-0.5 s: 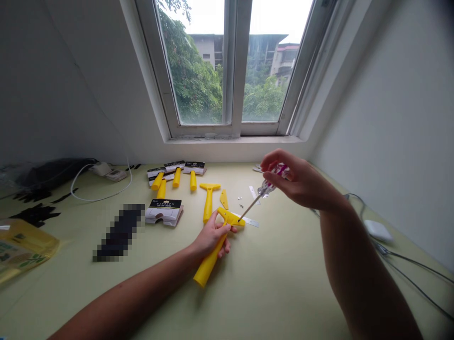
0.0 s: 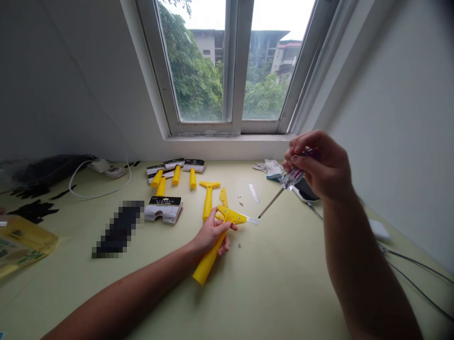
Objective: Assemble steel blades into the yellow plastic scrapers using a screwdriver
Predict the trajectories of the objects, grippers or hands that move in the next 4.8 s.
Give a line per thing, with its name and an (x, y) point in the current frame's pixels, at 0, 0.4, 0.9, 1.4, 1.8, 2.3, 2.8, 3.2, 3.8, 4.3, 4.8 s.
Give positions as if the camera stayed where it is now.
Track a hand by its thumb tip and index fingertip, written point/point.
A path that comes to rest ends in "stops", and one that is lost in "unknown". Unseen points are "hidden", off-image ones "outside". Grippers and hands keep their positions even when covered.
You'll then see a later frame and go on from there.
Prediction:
screwdriver with clear pink handle: (284, 187) (269, 181) (277, 218) stops
yellow scraper handle: (212, 252) (212, 252) (213, 249) (213, 249) (212, 248) (211, 243) (215, 237) (220, 218) (217, 212) stops
left hand: (232, 221)/(228, 210) (232, 220)/(229, 216) (229, 216)/(226, 213) (228, 214)/(227, 213) (228, 212)/(226, 210) (230, 209)/(227, 206) (234, 205)/(229, 201) (241, 196)/(238, 193) (237, 196)/(235, 192) stops
right hand: (291, 159)/(300, 153) (254, 183)/(251, 182) (241, 212)/(238, 213) (239, 213)/(242, 217) (237, 211)/(241, 213) (238, 211)/(238, 213) (237, 205)/(235, 201) (241, 198)/(240, 199) (237, 193)/(238, 196) (239, 191)/(239, 196) (249, 206)/(248, 206)

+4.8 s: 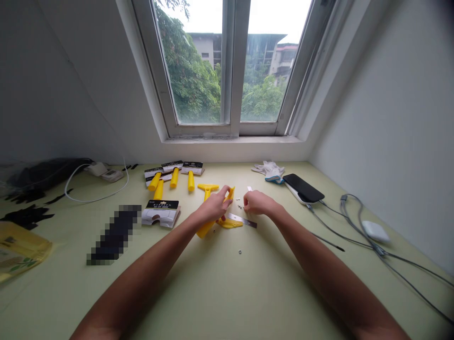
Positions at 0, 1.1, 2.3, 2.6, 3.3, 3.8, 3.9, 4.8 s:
yellow scraper handle: (214, 216) (215, 216) (217, 215) (217, 215) (211, 208) (179, 198) (178, 211) (179, 244)
left hand: (232, 199)/(232, 194) (234, 195)/(233, 191) (237, 202)/(238, 194) (238, 201)/(237, 189) (229, 191)/(228, 185) (205, 177)/(201, 178) (206, 192)/(205, 192) (204, 213)/(203, 206)
right hand: (247, 209)/(246, 209) (239, 195)/(239, 201) (239, 192)/(238, 198) (240, 191)/(239, 192) (242, 195)/(239, 197) (255, 210)/(252, 211) (259, 209)/(257, 210) (225, 206)/(221, 207)

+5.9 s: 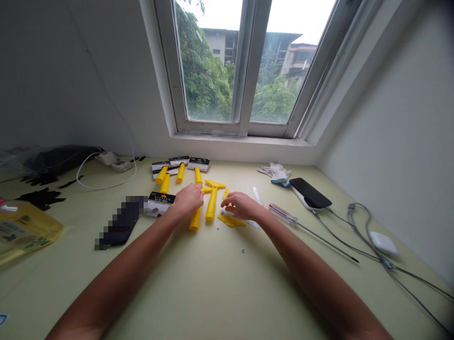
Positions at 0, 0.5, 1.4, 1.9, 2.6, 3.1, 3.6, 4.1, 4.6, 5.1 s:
screwdriver with clear pink handle: (300, 224) (300, 224) (300, 224) (300, 224) (300, 224) (300, 224) (300, 224) (300, 224) (300, 237) (297, 216)
yellow scraper handle: (197, 210) (205, 202) stops
yellow clamp plate: (231, 221) (231, 221) (231, 221) (231, 221) (231, 221) (235, 222) (239, 223) (238, 230) (228, 204) (229, 201)
steel blade: (253, 223) (253, 223) (253, 223) (253, 223) (253, 223) (247, 218) (270, 218) (267, 201) stops
small metal nut: (243, 251) (243, 251) (242, 248) (244, 222) (245, 197) hidden hidden hidden hidden hidden
small metal nut: (218, 229) (218, 229) hidden hidden (241, 198) hidden hidden hidden hidden hidden
left hand: (204, 192)/(201, 190) (216, 211)/(216, 214) (218, 226)/(217, 232) (224, 220)/(226, 221) (237, 199)/(240, 199) unknown
right hand: (227, 208)/(221, 210) (237, 201)/(235, 204) (249, 248)/(242, 247) (251, 222)/(249, 224) (251, 197)/(245, 197) (264, 233)/(254, 230) (270, 236)/(270, 233) (266, 221)/(259, 209) (286, 215)/(283, 206) (294, 212)/(284, 201)

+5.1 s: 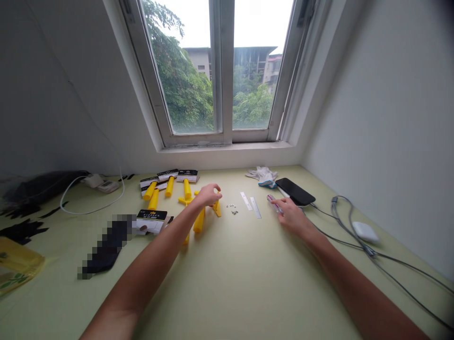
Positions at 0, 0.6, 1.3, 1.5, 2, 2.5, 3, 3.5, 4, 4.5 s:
yellow scraper handle: (187, 212) (187, 212) (187, 212) (187, 212) (187, 212) (187, 212) (187, 212) (178, 215) (182, 215) (182, 215)
yellow scraper handle: (200, 217) (200, 217) (200, 217) (200, 217) (200, 217) (200, 217) (200, 217) (189, 211) stops
left hand: (219, 197)/(220, 194) (222, 208)/(219, 207) (217, 203)/(218, 202) (216, 203)/(216, 202) (217, 202)/(213, 199) (220, 204)/(217, 201) (191, 219)/(191, 210) (187, 233)/(190, 217) (194, 186)/(189, 184) (190, 188)/(191, 183)
right hand: (280, 212)/(271, 202) (280, 213)/(270, 204) (281, 213)/(270, 204) (281, 213)/(269, 204) (281, 213)/(269, 205) (279, 212)/(269, 204) (247, 217)/(242, 208) (200, 229)/(192, 219) (205, 228)/(196, 225) (218, 215)/(215, 216)

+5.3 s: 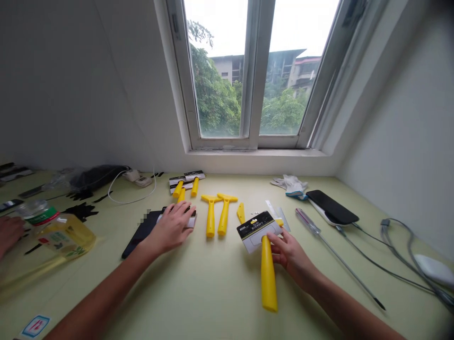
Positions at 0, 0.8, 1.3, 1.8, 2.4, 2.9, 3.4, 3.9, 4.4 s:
yellow scraper with blade: (267, 262) (271, 264) (268, 269) (247, 251) (245, 257) (247, 244) (237, 239) (237, 243) (236, 245)
black and white card sleeve: (258, 231) (262, 231) (258, 234) (238, 222) (242, 222) (244, 211) (246, 206) (250, 210) (251, 213)
stack of empty card sleeves: (180, 216) (231, 183) (244, 186) stops
left hand: (195, 228)/(199, 213) (247, 188)/(248, 187) (249, 186)/(254, 180) (234, 225)/(229, 213) (230, 214)/(236, 214) (236, 206)/(238, 205) (238, 199)/(236, 201) (239, 202)/(236, 203) (240, 204)/(235, 203)
right hand: (268, 232)/(264, 230) (276, 231)/(271, 230) (272, 234)/(267, 232) (246, 221)/(243, 218) (246, 251)/(236, 243) (248, 240)/(240, 234) (260, 195)/(261, 202) (257, 203)/(255, 208) (256, 208)/(256, 210)

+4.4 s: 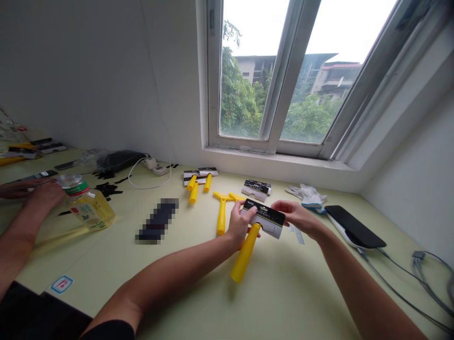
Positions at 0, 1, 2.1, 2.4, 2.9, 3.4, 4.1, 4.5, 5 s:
yellow scraper with blade: (247, 246) (264, 253) (264, 239) (262, 240) (269, 232) (271, 220) (273, 213) (272, 212) (290, 199)
black and white card sleeve: (265, 217) (273, 224) (266, 212) (266, 214) (271, 216) (275, 223) (276, 226) (263, 239) (262, 234)
left hand: (257, 206)/(250, 204) (265, 215)/(257, 205) (268, 217)/(266, 216) (267, 218)/(262, 211) (266, 216)/(271, 217) (270, 221)/(273, 227) (273, 226)/(273, 227) (261, 253)/(265, 247) (256, 241)/(258, 220)
right hand: (273, 214)/(271, 215) (275, 207)/(277, 214) (277, 196)/(277, 194) (275, 204)/(270, 200) (281, 197)/(277, 194) (282, 195)/(282, 194) (278, 199)/(275, 197) (278, 197)/(276, 196) (307, 184)/(306, 185)

